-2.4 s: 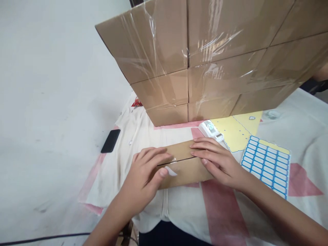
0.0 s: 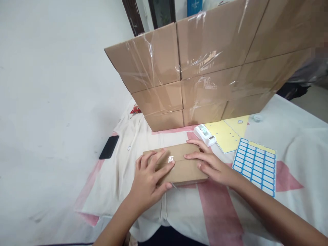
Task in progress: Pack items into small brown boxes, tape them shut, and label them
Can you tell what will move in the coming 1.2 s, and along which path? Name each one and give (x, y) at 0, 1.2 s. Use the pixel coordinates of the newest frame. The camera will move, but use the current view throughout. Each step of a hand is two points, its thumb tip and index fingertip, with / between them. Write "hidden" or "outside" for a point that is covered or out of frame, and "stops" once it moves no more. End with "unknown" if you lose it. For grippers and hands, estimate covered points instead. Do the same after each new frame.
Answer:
small label sticker: (173, 185) (198, 183)
left hand: (173, 182)/(175, 162) (189, 180)/(186, 154)
right hand: (196, 165)/(184, 159) (210, 175)/(206, 178)

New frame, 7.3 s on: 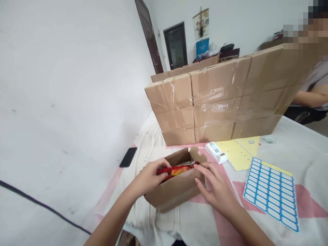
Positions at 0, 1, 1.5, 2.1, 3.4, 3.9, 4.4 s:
left hand: (168, 173)/(169, 169) (155, 184)/(162, 173) (173, 193)/(172, 172) (171, 193)/(172, 173) (171, 194)/(172, 173) (168, 193)/(171, 173) (171, 190)/(171, 173)
right hand: (199, 179)/(193, 167) (196, 181)/(194, 159) (219, 150)/(222, 154) (222, 151)/(224, 154) (226, 159)/(229, 164) (224, 160)/(229, 164) (226, 164)/(228, 170)

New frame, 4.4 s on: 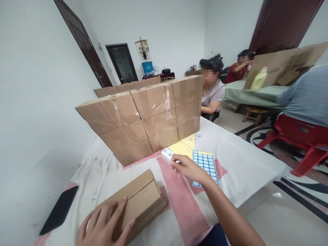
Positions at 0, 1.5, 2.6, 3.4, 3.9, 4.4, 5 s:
sheet of blue-bordered labels: (205, 169) (205, 169) (205, 169) (201, 176) (197, 192) (198, 196) (199, 170)
small label sticker: hidden hidden hidden (192, 154) (192, 154) (187, 169) (192, 185)
strip of clear tape: (172, 162) (131, 196) (131, 201) hidden hidden hidden hidden
left hand: (127, 219)/(125, 197) (126, 198)/(124, 206) (126, 201)/(126, 186) (119, 203)/(121, 185) (191, 168)/(184, 159) (185, 167)/(185, 161) (190, 185)/(196, 185)
right hand: (172, 164)/(174, 169) (143, 189)/(136, 192) (150, 186)/(144, 184) (195, 153)/(195, 154) (189, 163)/(189, 166) (190, 166)/(189, 169) (200, 153)/(196, 151)

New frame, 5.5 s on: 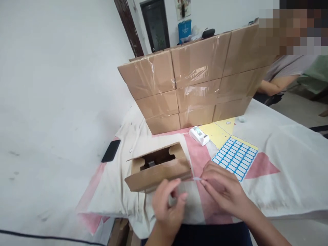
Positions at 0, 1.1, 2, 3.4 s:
small brown cardboard box: (158, 168) (163, 164) (163, 164) (157, 166)
small label sticker: (197, 179) (178, 149) (191, 146) (185, 158)
left hand: (179, 187)/(178, 179) (151, 157)/(150, 152) (162, 175)/(158, 157) (160, 174)/(158, 158)
right hand: (203, 181)/(201, 183) (179, 150)/(175, 150) (191, 148)/(191, 150) (191, 169)/(185, 155)

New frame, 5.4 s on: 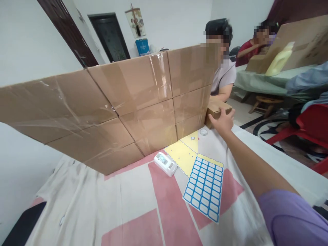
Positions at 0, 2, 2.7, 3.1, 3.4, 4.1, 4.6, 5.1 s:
small brown cardboard box: hidden (44, 150) outside (133, 218) (135, 206) (135, 217) (137, 214) (131, 231)
purple tissue pack: hidden hidden outside outside outside (80, 205) (105, 210) (118, 204)
right hand: (210, 115)/(221, 109) (42, 158)/(43, 159) outside (176, 220)/(186, 219) (171, 186)/(169, 180) (173, 184)/(165, 174) (173, 186)/(164, 175) (162, 207)/(158, 201)

